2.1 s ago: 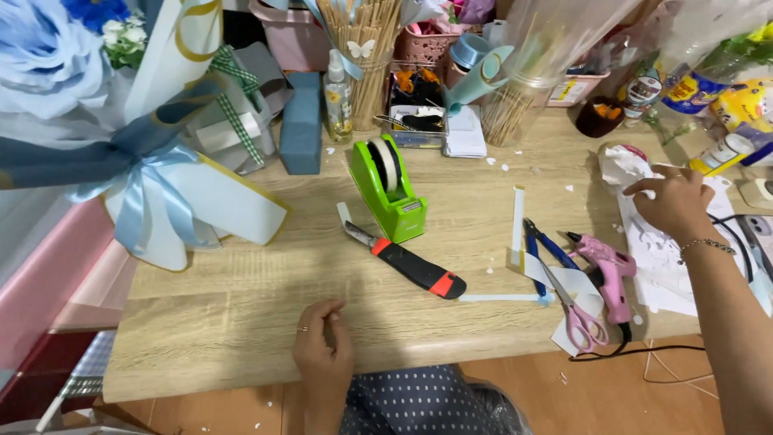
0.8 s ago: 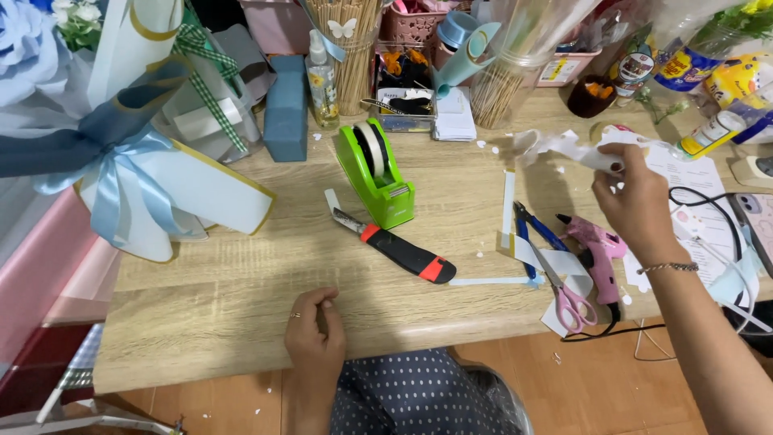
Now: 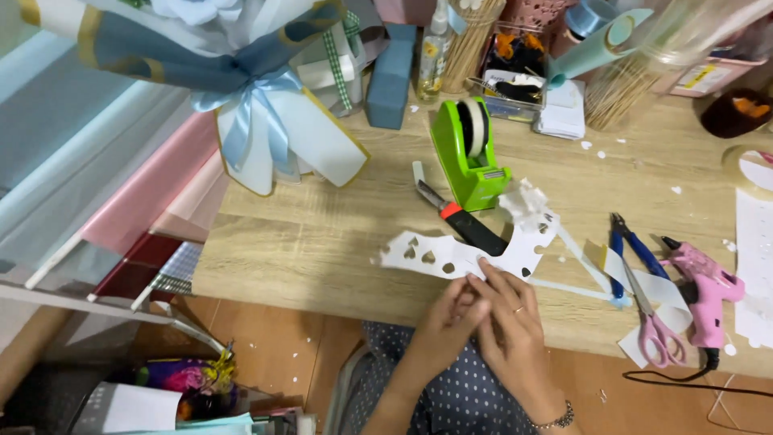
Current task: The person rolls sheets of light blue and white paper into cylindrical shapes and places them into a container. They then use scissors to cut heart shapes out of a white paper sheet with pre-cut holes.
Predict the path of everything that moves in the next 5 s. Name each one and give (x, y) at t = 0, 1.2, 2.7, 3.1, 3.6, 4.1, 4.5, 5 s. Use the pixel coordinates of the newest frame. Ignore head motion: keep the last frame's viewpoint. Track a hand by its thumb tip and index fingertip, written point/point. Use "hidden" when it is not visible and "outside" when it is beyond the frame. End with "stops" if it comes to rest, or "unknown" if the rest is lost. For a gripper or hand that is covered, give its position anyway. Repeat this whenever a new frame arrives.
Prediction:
white paper sheet with heart-shaped holes: (483, 256) (489, 285) (524, 290) (513, 294) (499, 293) (490, 292) (506, 283) (513, 257)
pink-handled scissors: (650, 321) (690, 346) (515, 357) (513, 361) (505, 370) (493, 371) (505, 354) (500, 331)
thin pale blue paper strip with gold tip: (574, 290) (574, 290) (574, 290) (574, 290) (574, 290) (527, 291) (537, 312) (539, 297)
left hand: (486, 305)/(490, 283) (446, 280)/(456, 271) (500, 310)/(492, 336) (488, 300)/(483, 305) (462, 274)/(460, 312) (486, 268)/(446, 288) (475, 299)/(468, 299) (476, 277)/(472, 281)
right hand: (483, 311)/(474, 278) (693, 372)/(690, 352) (508, 379)/(494, 359) (508, 388)/(497, 354) (510, 398)/(486, 367) (496, 399)/(474, 368) (506, 385)/(490, 347) (499, 358)/(483, 324)

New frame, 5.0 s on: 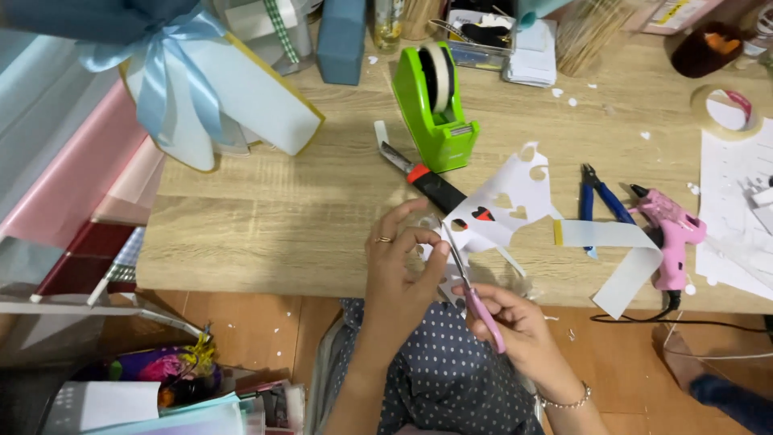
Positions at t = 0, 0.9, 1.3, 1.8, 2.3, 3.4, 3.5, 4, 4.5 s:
white paper sheet with heart-shaped holes: (483, 220) (475, 232) (494, 228) (490, 207) (511, 200) (511, 200) (511, 200) (511, 200) (501, 198)
pink-handled scissors: (473, 296) (477, 263) (494, 251) (489, 244) (521, 232) (558, 244) (561, 241) (574, 237) (761, 208)
thin pale blue paper strip with gold tip: (511, 261) hidden hidden hidden hidden hidden hidden hidden (546, 323)
left hand: (444, 246)/(440, 250) (431, 223)/(426, 231) (460, 200)/(458, 200) (462, 198)/(460, 201) (469, 217)/(468, 221) (503, 222)/(504, 225) (506, 227)/(507, 230) (519, 259)/(510, 262) (501, 282)/(472, 259)
right hand: (473, 326)/(455, 292) (481, 295)/(460, 265) (491, 283)/(474, 253) (488, 274)/(476, 243) (514, 263)/(499, 228) (552, 279)/(527, 243) (545, 275)/(530, 237) (527, 261)/(547, 239) (698, 217)/(733, 207)

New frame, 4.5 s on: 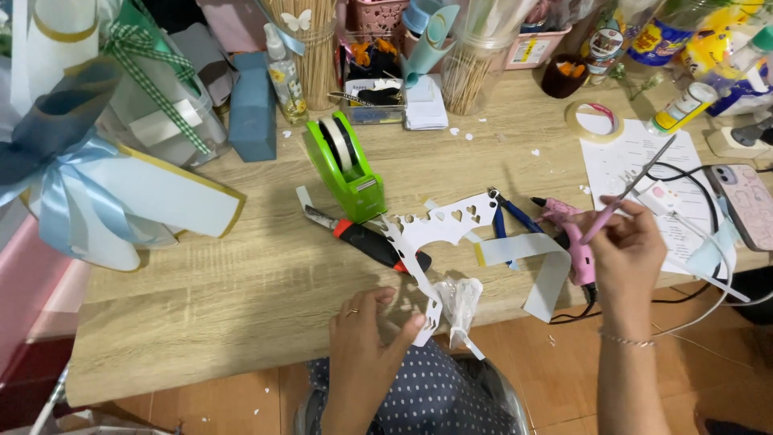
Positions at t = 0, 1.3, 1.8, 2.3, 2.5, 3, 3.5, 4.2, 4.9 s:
white paper sheet with heart-shaped holes: (417, 236) (359, 259) (359, 255) (357, 263) (358, 264) (406, 281) (416, 285) (404, 281) (381, 290)
pink-handled scissors: (616, 203) (530, 253) (470, 329) (464, 369) (467, 389) (425, 364) (424, 363) (423, 358) (425, 356)
thin pale blue paper strip with gold tip: (471, 344) (407, 294) (398, 302) (387, 301) (377, 302) (391, 327) (404, 332) (398, 325) (384, 330)
left hand: (421, 316)/(400, 298) (354, 374)/(351, 387) (326, 302)/(315, 282) (348, 295)/(352, 303) (336, 314)/(348, 299) (354, 324)/(361, 325) (376, 328)/(373, 352) (361, 326)/(369, 337) (352, 324)/(347, 347)
right hand: (575, 220)/(598, 206) (509, 276)/(513, 267) (474, 365)/(458, 328) (466, 397)/(454, 376) (457, 402)/(446, 402) (426, 401)/(421, 361) (425, 399)/(417, 368) (417, 384)/(426, 376) (425, 385)/(432, 364)

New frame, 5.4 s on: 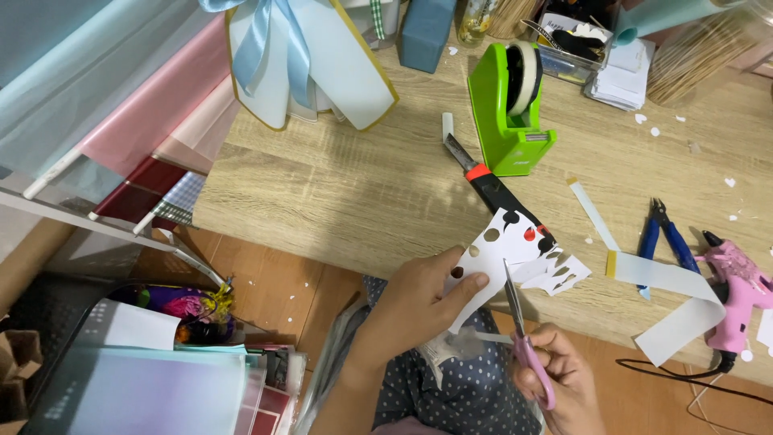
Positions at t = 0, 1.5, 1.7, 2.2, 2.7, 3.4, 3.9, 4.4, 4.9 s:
white paper sheet with heart-shaped holes: (501, 260) (534, 232) (519, 242) (593, 254) (682, 294) (583, 281) (569, 276) (562, 271) (543, 259)
pink-handled scissors: (523, 341) (530, 324) (524, 336) (570, 358) (674, 401) (575, 352) (567, 353) (556, 351) (560, 342)
thin pale blue paper strip with gold tip: (486, 337) hidden (437, 334) hidden hidden hidden (437, 276) (443, 264) (446, 296)
left hand: (484, 276)/(452, 287) (515, 279)/(512, 255) (508, 275)/(508, 275) (589, 284)/(578, 293) (655, 314)/(641, 322) (565, 299)/(546, 319) (547, 297)/(527, 308) (539, 277)/(518, 296) (533, 277)/(524, 282)
right hand: (520, 372)/(527, 352) (519, 353)/(535, 338) (507, 361)/(529, 346) (552, 382)/(565, 361) (666, 433)/(653, 391) (577, 396)/(565, 359) (574, 398)/(569, 360) (560, 393)/(546, 368) (568, 373)/(525, 338)

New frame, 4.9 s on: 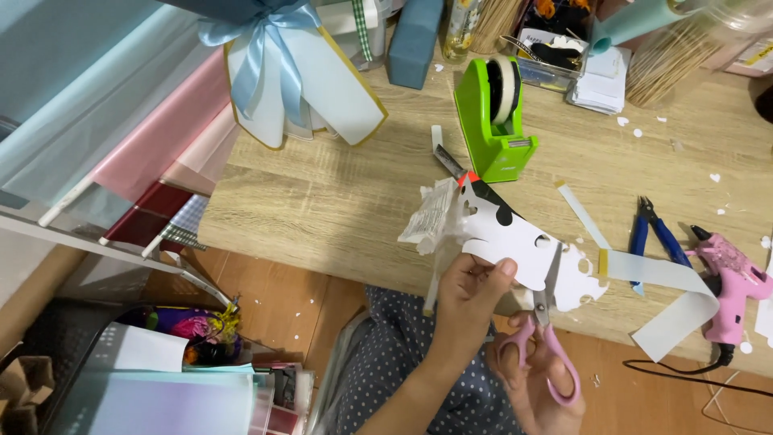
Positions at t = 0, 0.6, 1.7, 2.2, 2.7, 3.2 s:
white paper sheet with heart-shaped holes: (519, 248) (519, 258) (488, 237) (493, 233) (508, 234) (509, 246)
pink-handled scissors: (542, 326) (538, 313) (511, 325) (512, 324) (513, 322) (512, 318)
thin pale blue paper strip with gold tip: (432, 288) (440, 310) (386, 207) (419, 190) (437, 189) (449, 191)
left hand: (511, 265)/(505, 271) (518, 276)/(517, 284) (463, 242)/(471, 253) (473, 261)/(467, 210) (476, 265)/(482, 229) (470, 272)/(485, 240)
right hand: (550, 355)/(511, 326) (543, 342)/(516, 322) (514, 357)/(511, 344) (511, 357)/(516, 338) (511, 354)/(510, 338) (511, 350)/(508, 334)

